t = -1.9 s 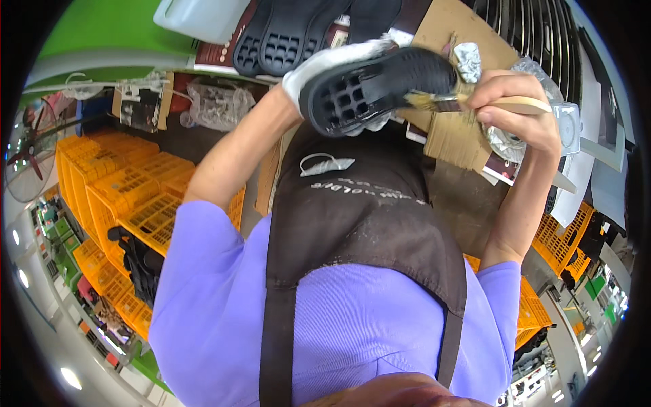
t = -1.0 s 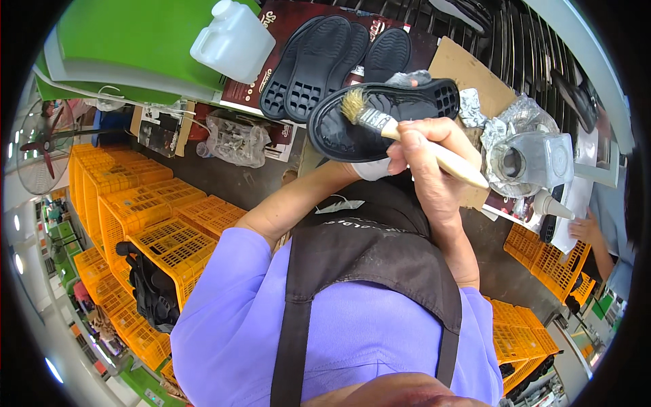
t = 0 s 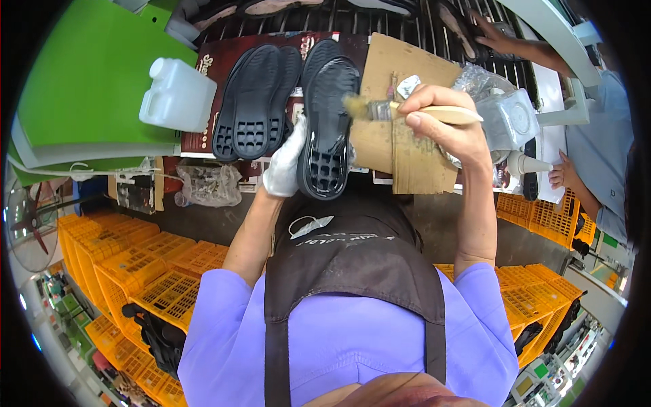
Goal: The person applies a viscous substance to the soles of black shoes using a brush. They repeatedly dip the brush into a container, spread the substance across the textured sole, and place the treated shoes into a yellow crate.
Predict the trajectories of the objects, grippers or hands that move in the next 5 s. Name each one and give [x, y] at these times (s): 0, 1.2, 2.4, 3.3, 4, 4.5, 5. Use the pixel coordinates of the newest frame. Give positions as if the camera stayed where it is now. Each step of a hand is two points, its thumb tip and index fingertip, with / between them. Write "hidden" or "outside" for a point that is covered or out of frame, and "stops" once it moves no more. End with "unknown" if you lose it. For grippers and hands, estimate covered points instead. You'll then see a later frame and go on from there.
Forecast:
wooden-handled glue brush: [412, 112] [367, 173] [387, 103] [375, 161] [498, 133] [518, 146] [494, 135]
black shoe sole: [330, 127] [329, 119] [331, 137] [327, 108] hidden hidden hidden
left hand: [298, 119]/[342, 122] [301, 114]/[337, 114] [296, 119]/[338, 126] [293, 95]/[336, 89] unknown
right hand: [406, 120]/[402, 114] [361, 176]/[357, 167] [383, 115]/[374, 105] [370, 164]/[361, 154] [498, 139]/[488, 127] [523, 143]/[517, 140] [490, 129]/[490, 144]

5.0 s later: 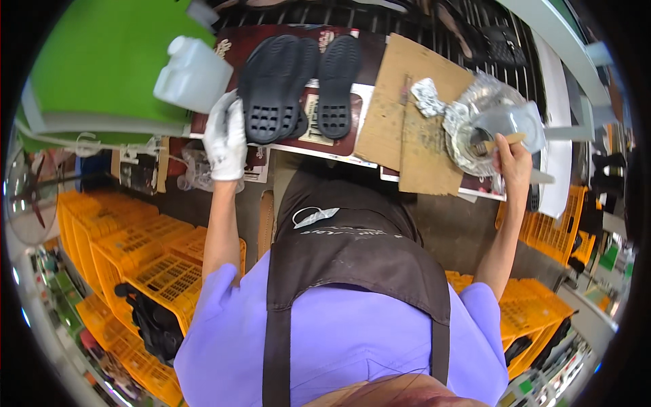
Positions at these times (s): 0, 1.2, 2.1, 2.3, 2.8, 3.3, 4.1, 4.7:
black shoe sole: [338, 86] [283, 77] [248, 103] [253, 99] [255, 99] [281, 87] [284, 84] [279, 95]
stack of black shoe soles: [275, 89] [281, 90] [279, 94] [278, 96] [273, 98] [273, 97] [266, 101] [256, 101]
left hand: [240, 105]/[234, 93] [254, 76]/[256, 85] [251, 77]/[253, 86] [250, 78]/[253, 87] [249, 80]/[251, 90] [250, 79]/[254, 86] [244, 83]/[261, 87] [243, 85]/[259, 86]
right hand: [498, 136]/[497, 150] [302, 79]/[325, 41] [276, 106]/[296, 58] [280, 102]/[300, 56] [285, 108]/[301, 63] [285, 89]/[315, 69] [280, 92]/[309, 88] [271, 100]/[276, 86]

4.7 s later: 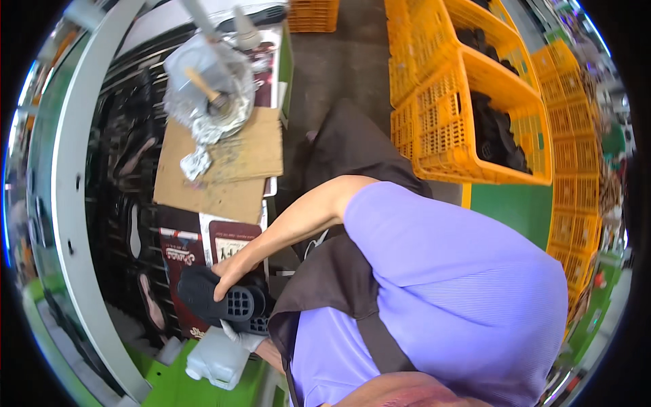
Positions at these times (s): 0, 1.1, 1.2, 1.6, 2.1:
black shoe sole: [219, 295] [544, 129] [535, 133] hidden hidden
stack of black shoe soles: [232, 307] [515, 138] [509, 142] [498, 131] [498, 131]
left hand: [218, 320]/[220, 304] [530, 106]/[517, 100] [528, 109]/[505, 99] [391, 63]/[387, 67] [338, 96]/[339, 105]
right hand: [222, 303]/[216, 294] [546, 134]/[534, 126] [536, 139]/[526, 137] [475, 101]/[467, 107] [460, 104]/[466, 108]

